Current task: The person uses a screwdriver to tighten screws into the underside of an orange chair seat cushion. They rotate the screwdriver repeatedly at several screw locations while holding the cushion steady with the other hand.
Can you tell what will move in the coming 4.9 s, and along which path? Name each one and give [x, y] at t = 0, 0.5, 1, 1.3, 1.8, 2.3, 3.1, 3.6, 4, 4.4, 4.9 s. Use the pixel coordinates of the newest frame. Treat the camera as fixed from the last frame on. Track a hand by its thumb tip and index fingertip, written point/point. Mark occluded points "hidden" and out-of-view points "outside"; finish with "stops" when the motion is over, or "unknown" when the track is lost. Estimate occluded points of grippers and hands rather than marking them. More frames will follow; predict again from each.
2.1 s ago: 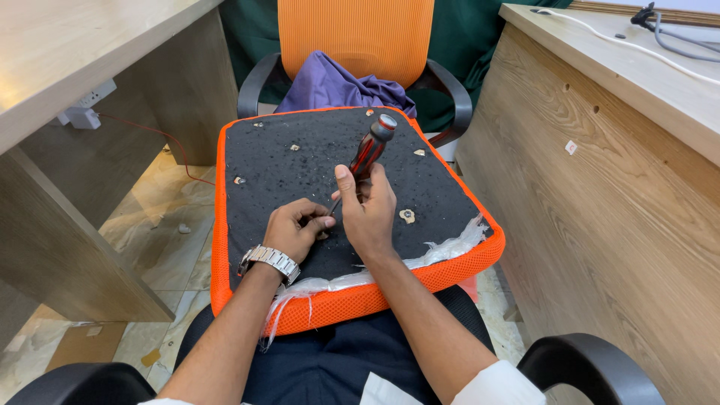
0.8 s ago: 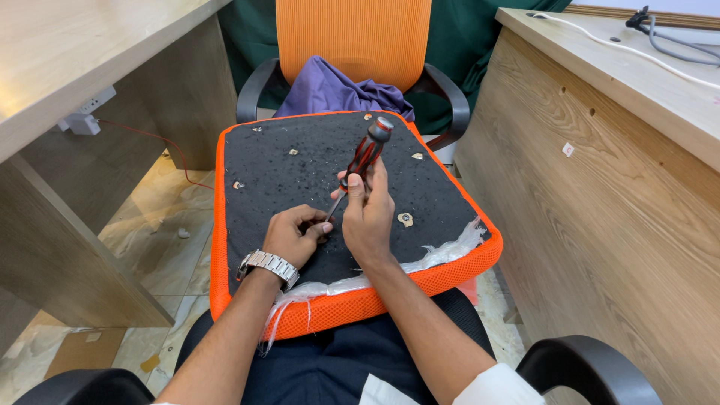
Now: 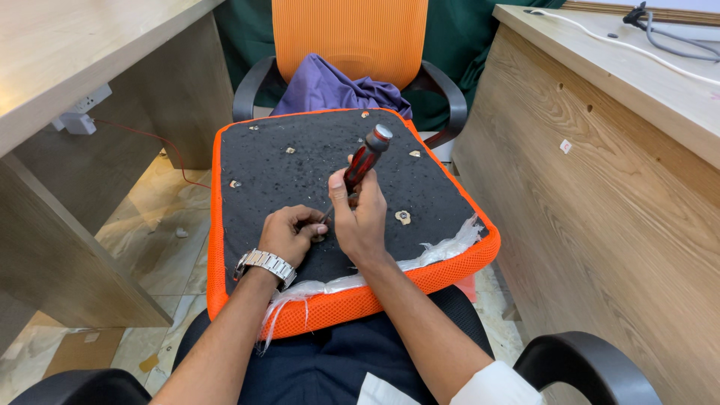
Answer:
red and black screwdriver: [360, 166] [358, 163] [354, 161] [353, 169] [349, 164] [353, 164] [349, 169] [339, 165] [336, 160] [357, 173] [356, 164]
right hand: [336, 178]/[341, 166] [345, 175]/[351, 156] [339, 179]/[341, 169] [323, 185]/[342, 184] [327, 184]/[336, 181] [334, 180]/[337, 173] [320, 188]/[335, 179] [316, 189]/[330, 172] [324, 185]/[331, 171] [335, 181]/[339, 177] [339, 181]/[345, 170]

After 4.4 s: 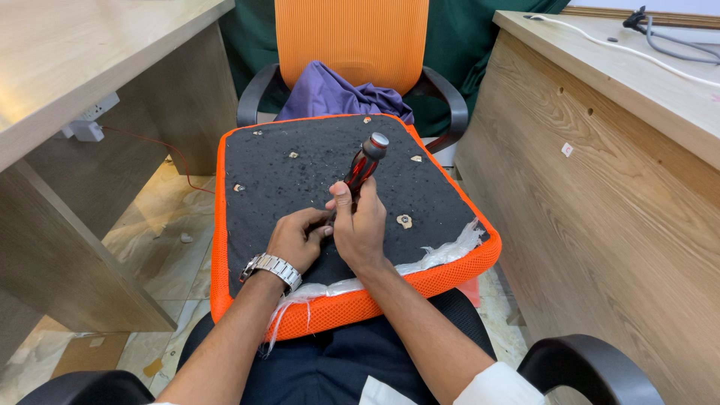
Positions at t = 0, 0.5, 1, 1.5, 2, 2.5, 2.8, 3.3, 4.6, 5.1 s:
red and black screwdriver: [358, 175] [356, 167] [358, 167] [352, 166] [349, 168] [349, 164] [346, 167] [351, 164] [355, 171] [336, 167]
right hand: [336, 183]/[340, 180] [339, 183]/[346, 172] [336, 184]/[345, 178] [331, 186]/[347, 176] [323, 191]/[341, 179] [333, 185]/[341, 169] [334, 187]/[339, 164] [332, 185]/[342, 161] [337, 186]/[350, 163] [314, 192]/[335, 156]

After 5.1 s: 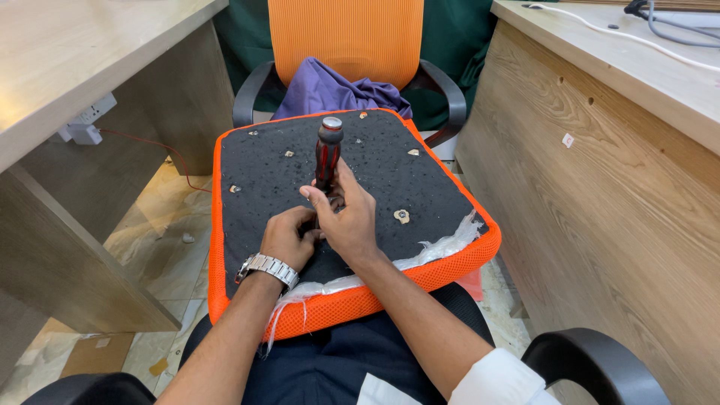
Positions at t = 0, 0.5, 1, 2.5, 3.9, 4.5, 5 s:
red and black screwdriver: [326, 164] [327, 161] [323, 165] [344, 229] [442, 212] [319, 279] [380, 259]
orange seat cushion with black underside: [341, 213] [341, 213] [341, 213] [341, 213] [335, 192] [332, 190] [316, 191]
left hand: [318, 231]/[318, 218] [319, 233]/[314, 228] [316, 234]/[316, 223] [269, 225]/[210, 216] [279, 230]/[223, 236] [265, 199]/[254, 206] [231, 209]/[201, 220]
right hand: [305, 190]/[325, 152] [314, 187]/[314, 162] [304, 187]/[317, 184] [329, 220]/[336, 204] [419, 206]/[427, 193] [326, 272]/[320, 250] [371, 240]/[376, 232]

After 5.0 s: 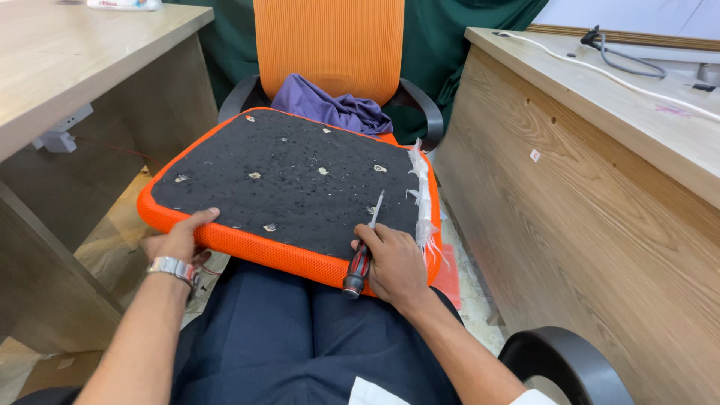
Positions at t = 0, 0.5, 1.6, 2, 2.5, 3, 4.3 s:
red and black screwdriver: [361, 259] [398, 245] [464, 162] [373, 184] [344, 159] [362, 170] [347, 172]
orange seat cushion with black underside: [299, 192] [299, 201] [313, 199] [311, 206] stops
left hand: [214, 210]/[182, 222] [209, 249]/[153, 258] [211, 248]/[181, 270] [251, 244]/[248, 212] [327, 236]/[327, 217] [328, 241]/[329, 228] [331, 242]/[327, 233]
right hand: [353, 240]/[357, 233] [391, 235]/[395, 227] [450, 150]/[458, 141] [345, 190]/[352, 184] [320, 173]/[321, 176] [350, 184]/[331, 181] [328, 199]/[330, 174]

